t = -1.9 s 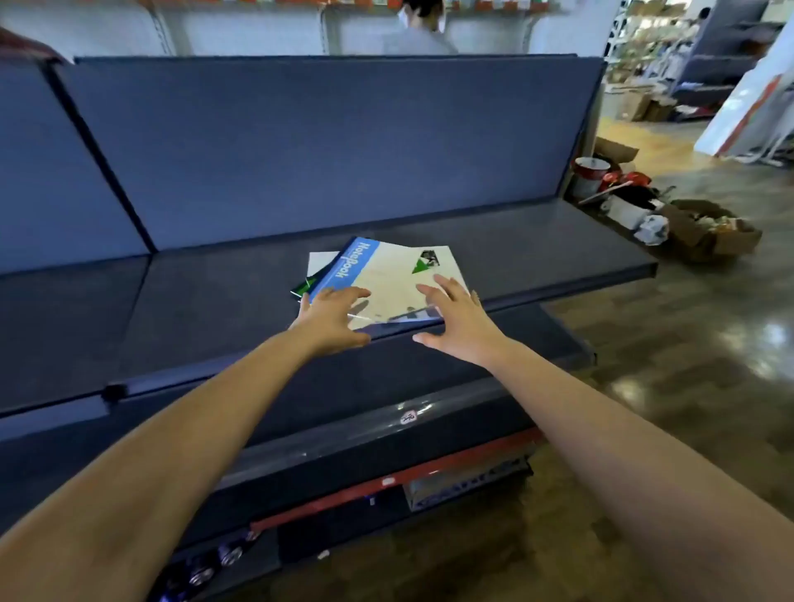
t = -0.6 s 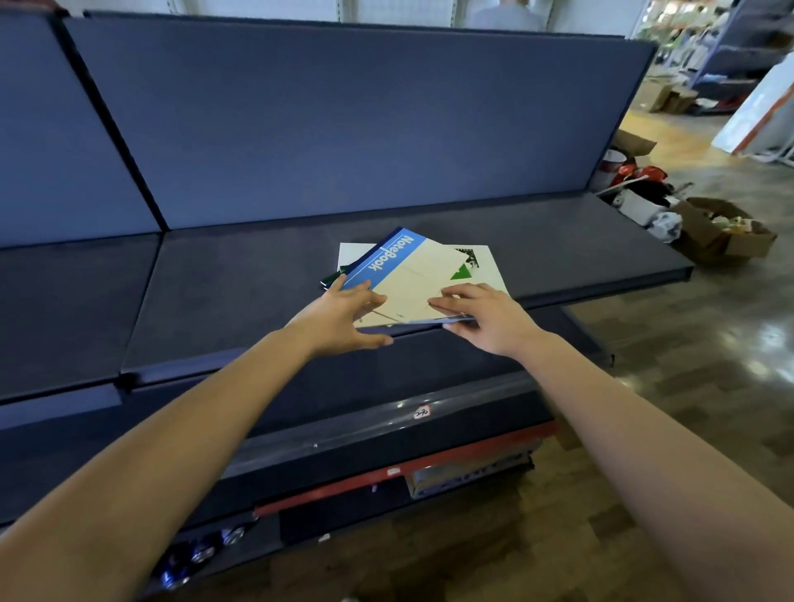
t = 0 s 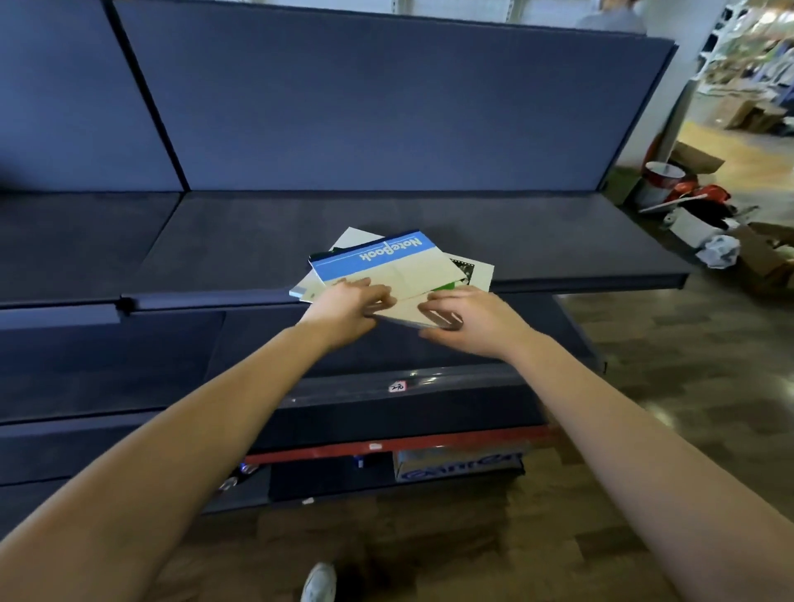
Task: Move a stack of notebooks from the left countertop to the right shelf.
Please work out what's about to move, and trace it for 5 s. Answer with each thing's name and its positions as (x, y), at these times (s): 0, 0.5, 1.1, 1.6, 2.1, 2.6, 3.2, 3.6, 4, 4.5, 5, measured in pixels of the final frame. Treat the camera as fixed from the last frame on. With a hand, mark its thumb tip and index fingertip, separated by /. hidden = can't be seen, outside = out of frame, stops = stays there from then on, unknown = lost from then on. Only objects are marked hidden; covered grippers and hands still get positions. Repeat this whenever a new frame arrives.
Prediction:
blue and cream notebook: (387, 271) (373, 273) (368, 275) (376, 288) (409, 323) (570, 489) outside hidden hidden hidden hidden
green and cream notebooks: (416, 298) (380, 326) (352, 322) (360, 348) (391, 382) (514, 534) outside hidden hidden hidden hidden
large white Time Memory notebook: (434, 283) (386, 319) (371, 334) (372, 352) (398, 382) (517, 541) outside hidden hidden hidden hidden
left hand: (371, 314)/(389, 293) (319, 316)/(343, 303) (302, 297)/(299, 266) (349, 310)/(306, 275) (380, 346)/(364, 300) (520, 478)/(531, 420) outside unknown
right hand: (422, 327)/(420, 307) (413, 301)/(425, 276) (391, 309)/(423, 277) (403, 314)/(461, 287) (429, 355)/(504, 337) (583, 540)/(725, 583) unknown

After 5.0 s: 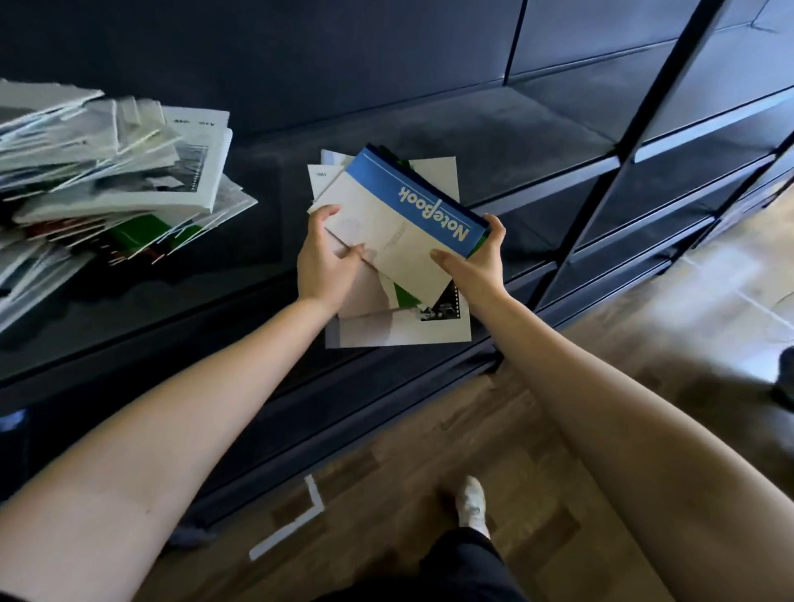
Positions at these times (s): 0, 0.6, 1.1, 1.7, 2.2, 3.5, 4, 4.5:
blue and cream notebook: (398, 227) (474, 127) (472, 106) (465, 102) (478, 98) (521, 107) (501, 106) (510, 102)
green and cream notebooks: (378, 292) (464, 184) (459, 157) (456, 146) (476, 144) (521, 144) (508, 142) (522, 137)
large white Time Memory notebook: (399, 295) (501, 164) (497, 132) (481, 120) (507, 111) (551, 110) (537, 110) (544, 94)
left hand: (360, 245)/(337, 211) (445, 143)/(423, 121) (442, 115)/(418, 96) (419, 105)/(411, 92) (440, 108)/(425, 93) (503, 100)/(481, 83) (490, 98)/(468, 83) (504, 100)/(481, 87)
right hand: (432, 252)/(479, 218) (504, 143)/(533, 116) (499, 118)/(521, 102) (492, 109)/(513, 89) (504, 100)/(518, 76) (538, 110)/(539, 104) (515, 102)/(518, 98) (535, 95)/(530, 93)

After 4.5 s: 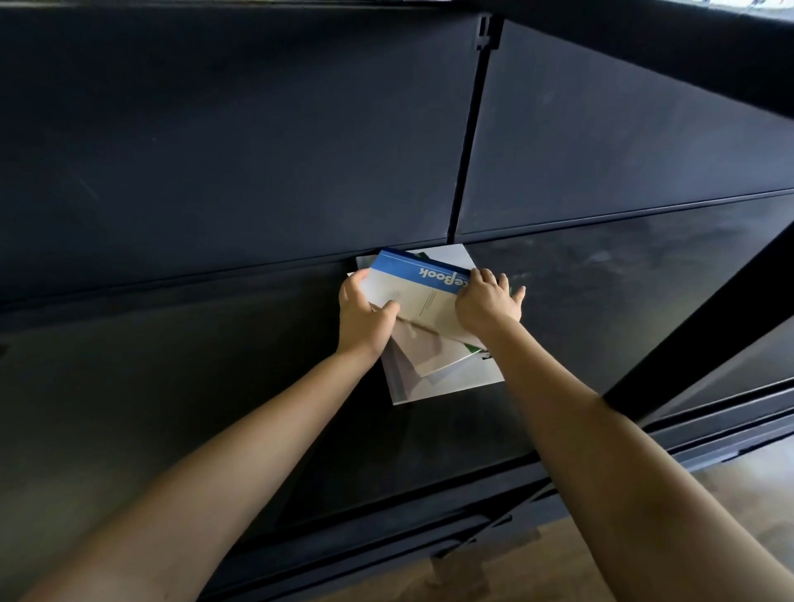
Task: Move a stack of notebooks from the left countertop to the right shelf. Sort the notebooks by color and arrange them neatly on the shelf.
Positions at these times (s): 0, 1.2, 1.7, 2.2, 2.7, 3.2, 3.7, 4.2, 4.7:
blue and cream notebook: (422, 293) (254, 356) (171, 343) (161, 431) (149, 374) (175, 337) (219, 334) (314, 311) (319, 324)
green and cream notebooks: (431, 349) (236, 371) (180, 358) (171, 476) (169, 354) (163, 286) (157, 302) (167, 334) (186, 356)
left hand: (391, 302)/(368, 272) (190, 331)/(159, 289) (87, 326)/(31, 290) (142, 360)/(122, 283) (115, 345)/(99, 336) (114, 336)/(102, 327) (137, 328)/(127, 305) (103, 327)/(71, 291) (205, 360)/(182, 322)
right hand: (470, 284)/(475, 270) (276, 347)/(293, 302) (210, 337)/(244, 281) (192, 375)/(162, 332) (207, 324)/(208, 253) (211, 327)/(245, 289) (262, 307)/(271, 283) (353, 288)/(347, 266) (301, 328)/(301, 304)

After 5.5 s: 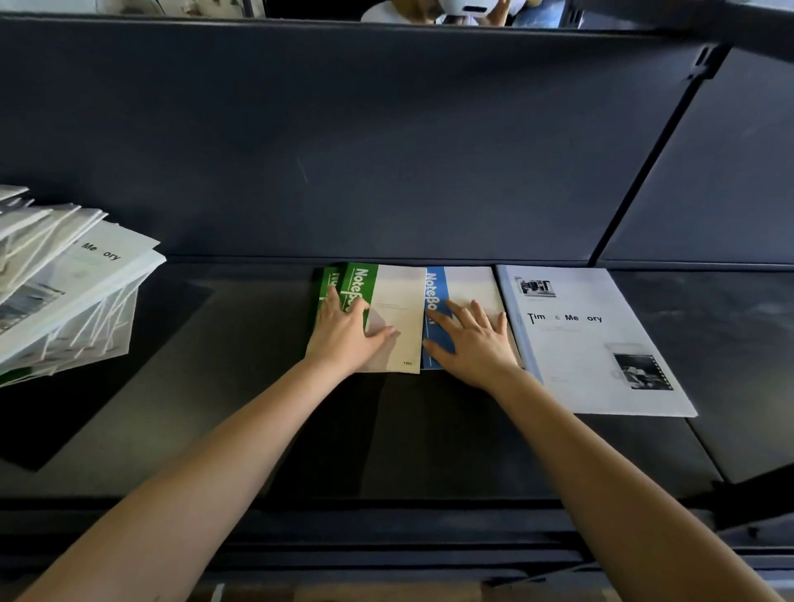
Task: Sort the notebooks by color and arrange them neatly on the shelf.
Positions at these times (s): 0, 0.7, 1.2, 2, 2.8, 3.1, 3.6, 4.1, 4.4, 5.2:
green and cream notebooks: (370, 318) (357, 317) (346, 313) (341, 315) (341, 306) stops
large white Time Memory notebook: (592, 338) (592, 338) (592, 338) (592, 338) (586, 338) (584, 337) (569, 322) stops
left hand: (396, 328)/(365, 309) (379, 323)/(342, 291) (404, 336)/(398, 300) (404, 331)/(394, 304) (509, 359)/(498, 316) (507, 359)/(498, 316) (410, 327)/(396, 292) (236, 326)/(223, 288) (35, 308)/(25, 270) outside
right hand: (424, 339)/(430, 304) (411, 323)/(427, 300) (420, 324)/(435, 301) (412, 323)/(425, 299) (531, 337)/(539, 312) (529, 332)/(535, 308) (421, 305)/(421, 274) (257, 301)/(262, 269) (73, 291)/(76, 248) outside

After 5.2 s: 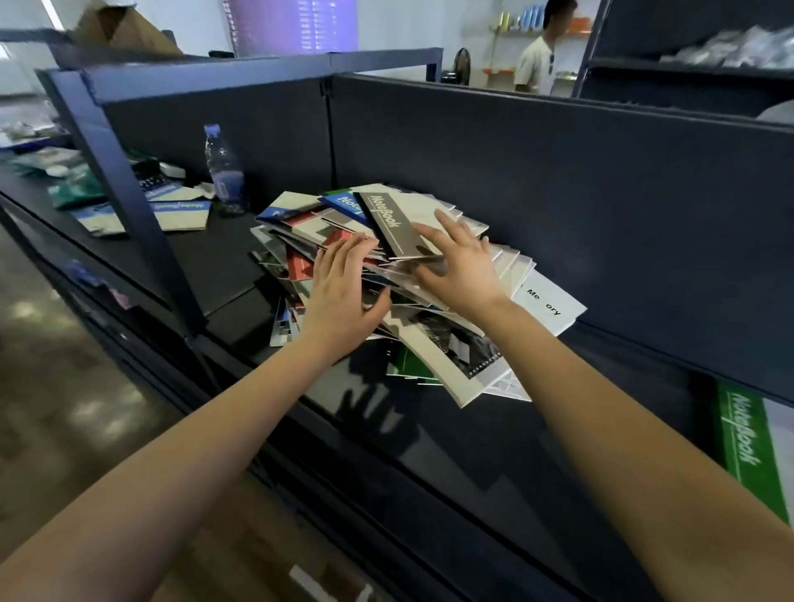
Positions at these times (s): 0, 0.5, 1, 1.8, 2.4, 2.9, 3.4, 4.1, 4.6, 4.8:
gray and cream notebook: (409, 223) (410, 218) (428, 239) (373, 304) (347, 310) (433, 315) (552, 333) outside outside outside
gray and cream notebook: hidden hidden hidden (405, 210) (422, 228) (514, 204) (597, 337) outside outside outside
blue and cream notebook: (351, 206) (351, 206) (351, 206) (314, 260) (299, 280) (383, 275) (508, 287) outside outside (774, 470)
left hand: (387, 288)/(373, 245) (384, 286)/(365, 242) (391, 253)/(355, 228) (327, 301)/(294, 251) (298, 316)/(276, 269) (389, 307)/(378, 260) (535, 311)/(518, 262) outside outside (744, 448)/(739, 391)
right hand: (418, 262)/(416, 220) (420, 247)/(413, 222) (442, 283)/(444, 270) (413, 245)/(414, 227) (420, 257)/(444, 248) (571, 226)/(553, 223) (640, 384)/(619, 364) outside outside outside

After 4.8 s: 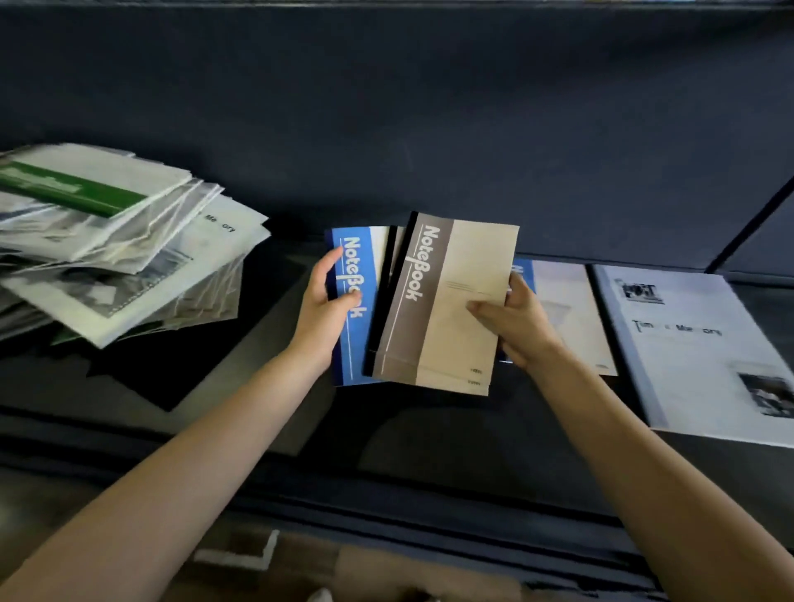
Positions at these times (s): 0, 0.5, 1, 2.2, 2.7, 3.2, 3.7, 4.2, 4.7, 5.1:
gray and cream notebook: (431, 310) (362, 283) (312, 296) (306, 290) stops
gray and cream notebook: (447, 302) (368, 275) (316, 290) (310, 284) stops
blue and cream notebook: (370, 302) (213, 263) (191, 261) (549, 305) (538, 313) (542, 312) (527, 310) (527, 310) hidden hidden
green and cream notebook: (87, 177) (87, 177) (87, 177) (87, 177) (87, 177) (87, 177) (87, 177) (87, 177) (87, 177) (105, 170)
left hand: (357, 293)/(345, 250) (168, 264)/(143, 217) (151, 254)/(129, 210) (475, 307)/(475, 278) (488, 336)/(485, 294) (488, 335)/(486, 300) (370, 289)/(370, 257) (112, 312)/(112, 269) (3, 290)/outside outside
right hand: (468, 306)/(475, 281) (381, 281)/(387, 260) (338, 288)/(357, 234) (567, 311)/(587, 270) (574, 322)/(568, 302) (582, 325)/(577, 306) (419, 265)/(421, 236) (195, 273)/(193, 237) (42, 218)/(64, 171) outside/(39, 173)

